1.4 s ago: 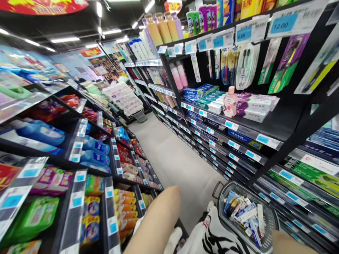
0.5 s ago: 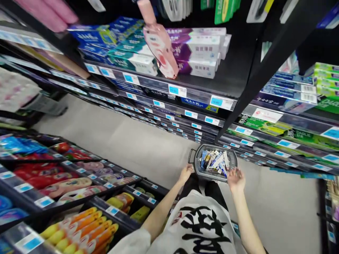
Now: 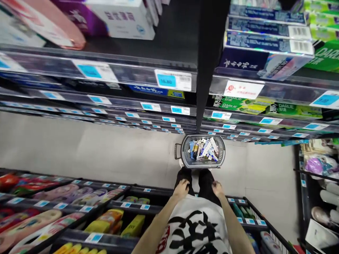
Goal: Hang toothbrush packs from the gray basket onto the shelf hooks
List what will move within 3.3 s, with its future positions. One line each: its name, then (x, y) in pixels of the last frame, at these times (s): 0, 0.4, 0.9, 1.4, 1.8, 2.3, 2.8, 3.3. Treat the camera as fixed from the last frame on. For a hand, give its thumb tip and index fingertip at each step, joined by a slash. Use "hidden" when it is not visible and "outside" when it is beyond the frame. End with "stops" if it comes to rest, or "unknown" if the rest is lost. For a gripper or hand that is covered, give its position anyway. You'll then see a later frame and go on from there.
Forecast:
white and blue toothbrush pack with pink brush: hidden hidden hidden hidden (215, 146) (202, 154) (162, 177) (235, 210)
left hand: (187, 187)/(190, 184) (181, 184)/(183, 183) (204, 149)/(205, 147) (210, 142)/(210, 141) (215, 153)/(217, 154) unknown
right hand: (213, 183)/(214, 183) (222, 188)/(222, 187) (214, 172)/(212, 173) (215, 176)/(212, 177) (214, 180)/(212, 180) unknown

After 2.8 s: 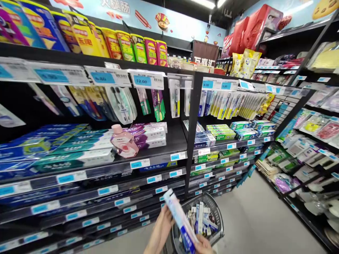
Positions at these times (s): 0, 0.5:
white and blue toothbrush pack with pink brush: (180, 220) (220, 191)
left hand: (164, 204)/(172, 197) (191, 250)/(200, 247)

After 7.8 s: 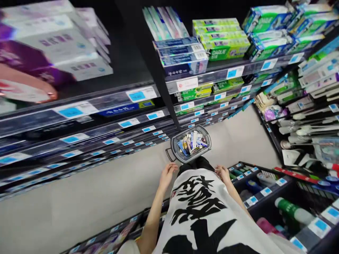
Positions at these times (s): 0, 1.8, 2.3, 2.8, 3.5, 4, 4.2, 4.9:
white and blue toothbrush pack: hidden hidden hidden (206, 147) (219, 151) (213, 169) (212, 172) (203, 156)
left hand: (175, 165)/(175, 165) (177, 173)/(174, 174) (181, 173)/(179, 174) (173, 177)/(172, 176) (200, 164)/(201, 158) (193, 168)/(195, 164) (189, 166)/(189, 160) (191, 173)/(191, 166)
right hand: (218, 165)/(216, 167) (202, 143)/(203, 146) unknown

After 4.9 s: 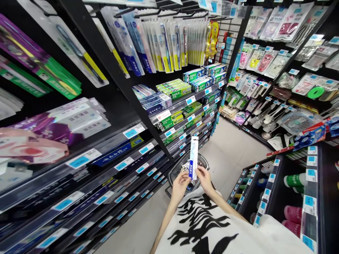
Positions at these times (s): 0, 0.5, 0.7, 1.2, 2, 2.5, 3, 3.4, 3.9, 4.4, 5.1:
white and blue toothbrush pack: (193, 158) (193, 160) (193, 160) (193, 163) (188, 164) (187, 159) (188, 161) (188, 160) (187, 160) stops
left hand: (190, 177)/(188, 173) (189, 180)/(188, 176) (189, 181)/(188, 177) (189, 180)/(189, 177) (186, 180)/(188, 176) (184, 178)/(180, 177) stops
right hand: (195, 169)/(194, 169) (194, 171)/(193, 172) (194, 173)/(193, 173) (194, 173)/(192, 173) (189, 172)/(188, 170) (188, 174)/(187, 169) (190, 176)/(190, 170) (190, 176)/(191, 165) stops

